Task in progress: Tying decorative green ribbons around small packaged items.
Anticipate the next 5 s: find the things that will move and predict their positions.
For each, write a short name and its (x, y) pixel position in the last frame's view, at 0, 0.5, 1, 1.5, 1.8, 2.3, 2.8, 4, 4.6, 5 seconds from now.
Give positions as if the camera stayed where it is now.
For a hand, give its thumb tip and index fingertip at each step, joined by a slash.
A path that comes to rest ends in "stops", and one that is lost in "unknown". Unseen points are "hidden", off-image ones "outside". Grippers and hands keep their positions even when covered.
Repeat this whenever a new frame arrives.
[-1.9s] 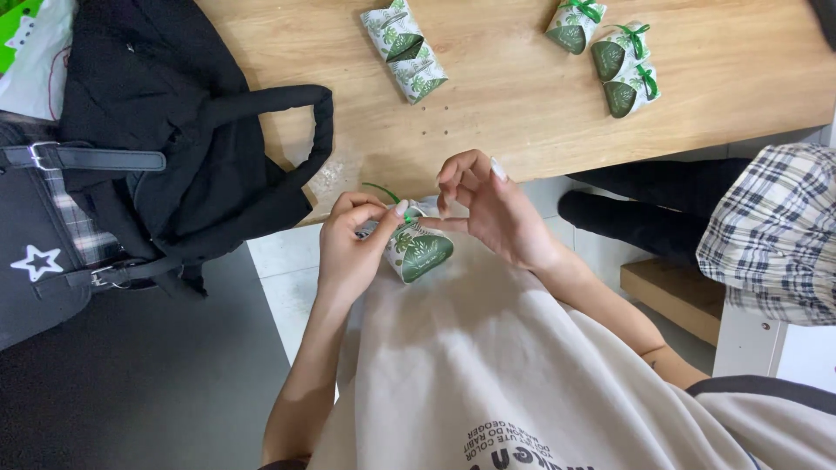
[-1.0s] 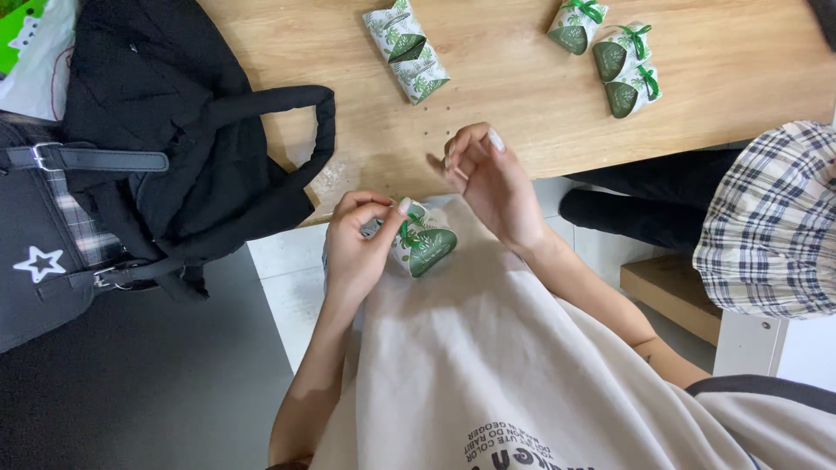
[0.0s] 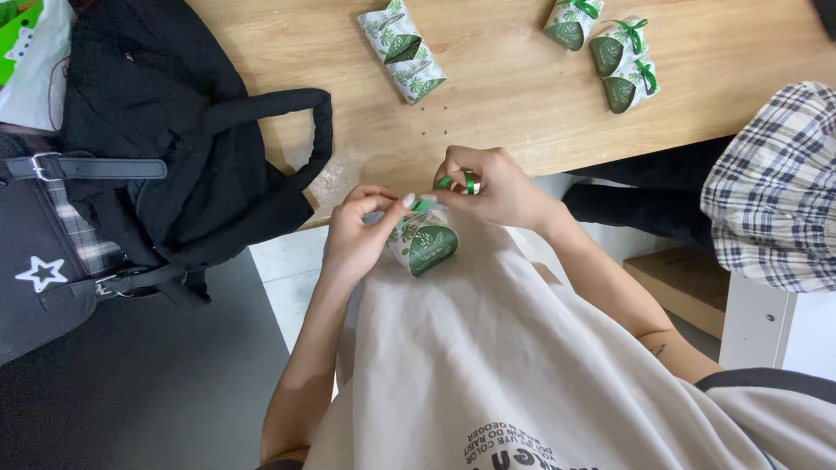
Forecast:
green and white leaf-print gift box: (423, 243) (424, 241) (426, 240) (423, 243) (423, 243) (413, 241) (416, 227) (410, 220) (406, 220) (416, 227)
short green satin ribbon: (432, 197) (422, 185) (416, 193) (413, 192) (411, 212) (401, 212) (402, 205) (398, 199) (399, 199) (409, 201)
left hand: (407, 203)/(404, 211) (407, 205)/(406, 206) (414, 213)/(405, 204) (413, 207)/(405, 207) (410, 205)/(397, 206) (395, 208)/(385, 217) (395, 204)/(387, 219) (389, 200)/(384, 213) stops
right hand: (434, 196)/(466, 190) (422, 178)/(439, 146) (415, 199)/(417, 168) (417, 201)/(415, 171) (463, 134)/(458, 131) (469, 172)/(430, 175) (463, 176)/(424, 179) (434, 186)/(417, 179) (407, 211)/(398, 170) (449, 170)/(436, 137)

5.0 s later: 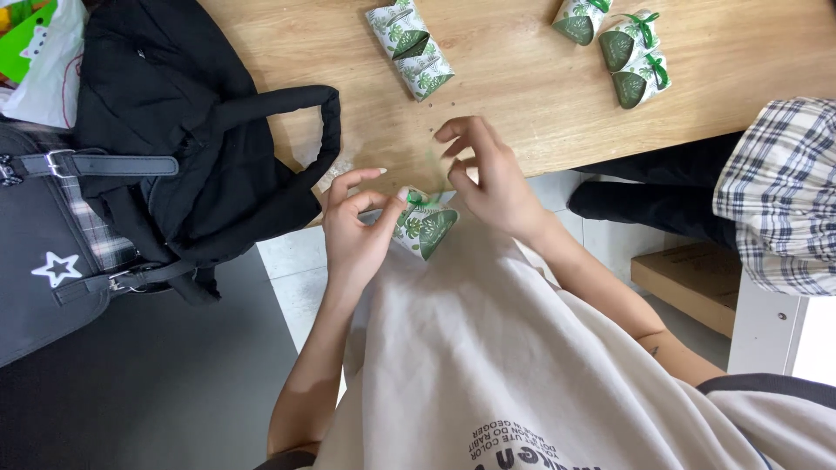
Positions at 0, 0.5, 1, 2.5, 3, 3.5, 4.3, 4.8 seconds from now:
left hand: (402, 197)/(394, 207) (409, 192)/(405, 199) (412, 194)/(405, 200) (425, 202)/(416, 180) (422, 189)/(406, 190) (412, 190)/(402, 196) (404, 189)/(395, 200) (405, 190)/(398, 198)
right hand: (457, 169)/(444, 136) (426, 228)/(430, 189) (454, 215)/(444, 201) (412, 181)/(408, 162) (412, 176)/(410, 165) (433, 203)/(426, 196) (421, 207)/(418, 195) (431, 189)/(419, 188)

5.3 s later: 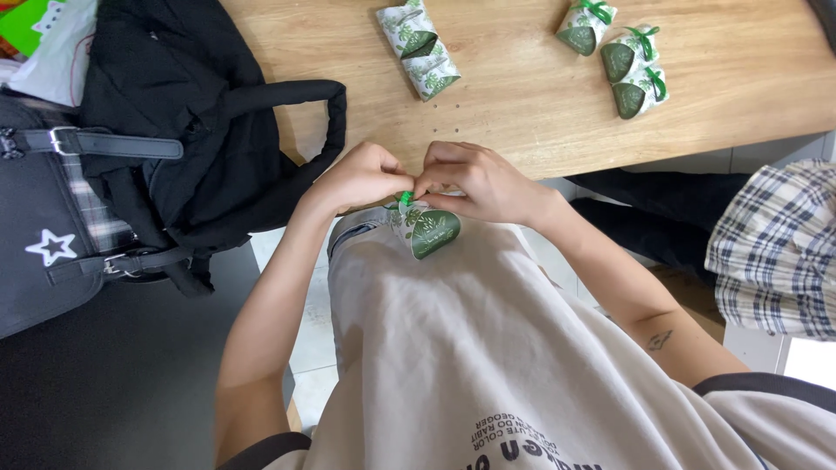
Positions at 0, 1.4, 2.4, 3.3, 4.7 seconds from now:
green and white leaf-print gift box: (426, 226) outside outside outside outside
short green satin ribbon: (406, 198) (658, 18) outside outside outside
left hand: (407, 187)/(403, 195) outside outside outside outside
right hand: (427, 204)/(421, 194) (560, 69)/(606, 13) outside outside outside

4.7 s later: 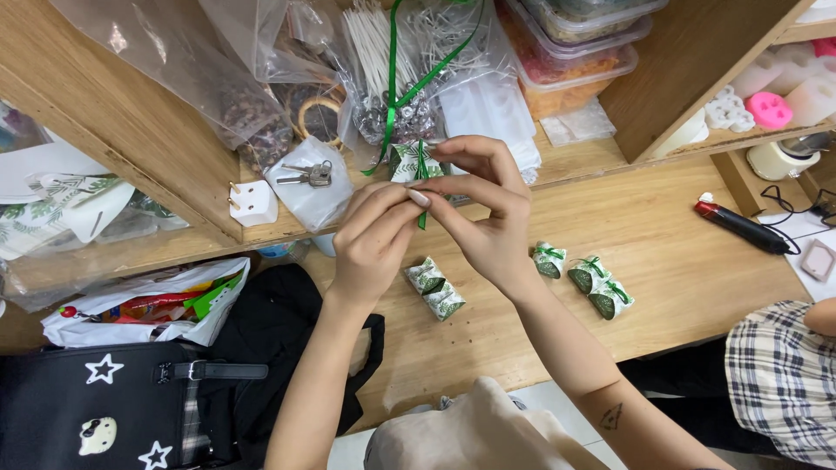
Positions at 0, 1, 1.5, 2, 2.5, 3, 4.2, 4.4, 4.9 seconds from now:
green and white leaf-print gift box: (415, 170) (412, 184) (412, 189) (413, 195) (418, 182) (418, 180) (416, 170) stops
short green satin ribbon: (422, 183) (402, 187) (392, 195) (396, 194) (406, 172) (418, 172) (418, 168) (424, 170) (408, 171)
left hand: (415, 210)/(419, 199) (400, 210)/(366, 208) (396, 203)/(370, 230) (399, 192)/(373, 220) (405, 196)/(394, 201) (435, 206)/(418, 229) (365, 184)/(363, 149) (402, 182)/(407, 158) (430, 208)/(411, 213)
right hand: (424, 197)/(425, 177) (416, 205)/(399, 168) (414, 182)/(394, 164) (412, 177)/(401, 164) (404, 162)/(395, 153) (413, 156)/(401, 143) (447, 172)/(442, 135) (443, 223)/(461, 171) (435, 174)/(428, 135)

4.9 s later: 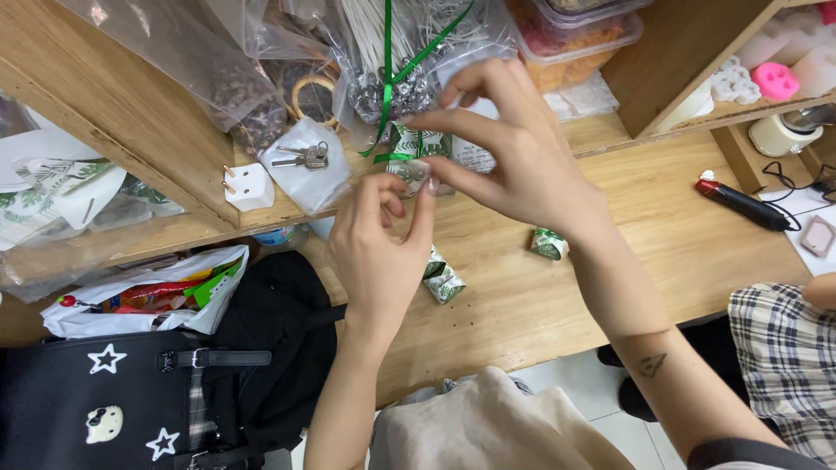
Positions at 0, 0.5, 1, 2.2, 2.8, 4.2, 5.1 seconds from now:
short green satin ribbon: (405, 154) (399, 158) (421, 157) (424, 157) (426, 173) (424, 146) (417, 146)
left hand: (428, 193)/(409, 199) (442, 184)/(403, 188) (406, 179)/(399, 175) (395, 187)/(395, 176) (407, 200)/(404, 184) (398, 182)/(397, 171) (387, 183)/(385, 176)
right hand: (433, 157)/(425, 116) (413, 172)/(409, 153) (446, 172)/(446, 155) (446, 152)/(450, 150) (443, 180)/(455, 173) (446, 128)/(455, 129) (444, 123)/(452, 128)

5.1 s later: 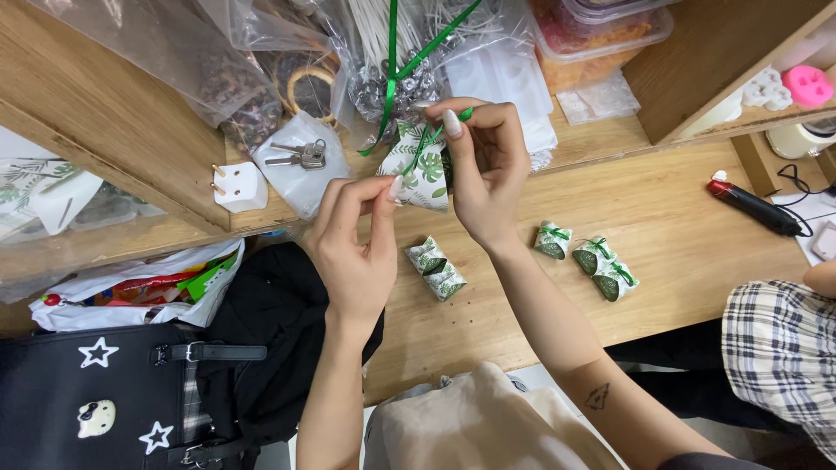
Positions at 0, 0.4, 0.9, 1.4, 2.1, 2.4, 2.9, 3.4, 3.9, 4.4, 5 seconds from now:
green and white leaf-print gift box: (418, 166) (415, 167) (423, 166) (426, 170) (424, 171) (425, 174) (421, 170) (416, 166) (408, 172) (401, 168) (403, 166)
short green satin ribbon: (422, 148) (418, 152) (421, 161) (432, 163) (434, 153) (435, 148) (419, 159) (421, 158) (414, 166) (411, 157) (410, 152)
left hand: (388, 188)/(386, 180) (396, 195)/(396, 179) (404, 195)/(403, 176) (423, 187)/(427, 175) (416, 177)/(409, 160) (408, 176)/(406, 157) (411, 180)/(404, 165) (406, 188)/(408, 170) (415, 197)/(413, 185) (410, 197)/(413, 184) (402, 196)/(409, 181)
right hand: (452, 122)/(461, 127) (447, 149)/(460, 149) (446, 183)/(457, 173) (454, 184)/(460, 174) (452, 150)/(463, 140) (456, 140)/(467, 133) (438, 193)/(447, 175) (428, 210)/(437, 189) (459, 171)/(439, 149) (459, 182)/(424, 156) (456, 172)/(444, 159)

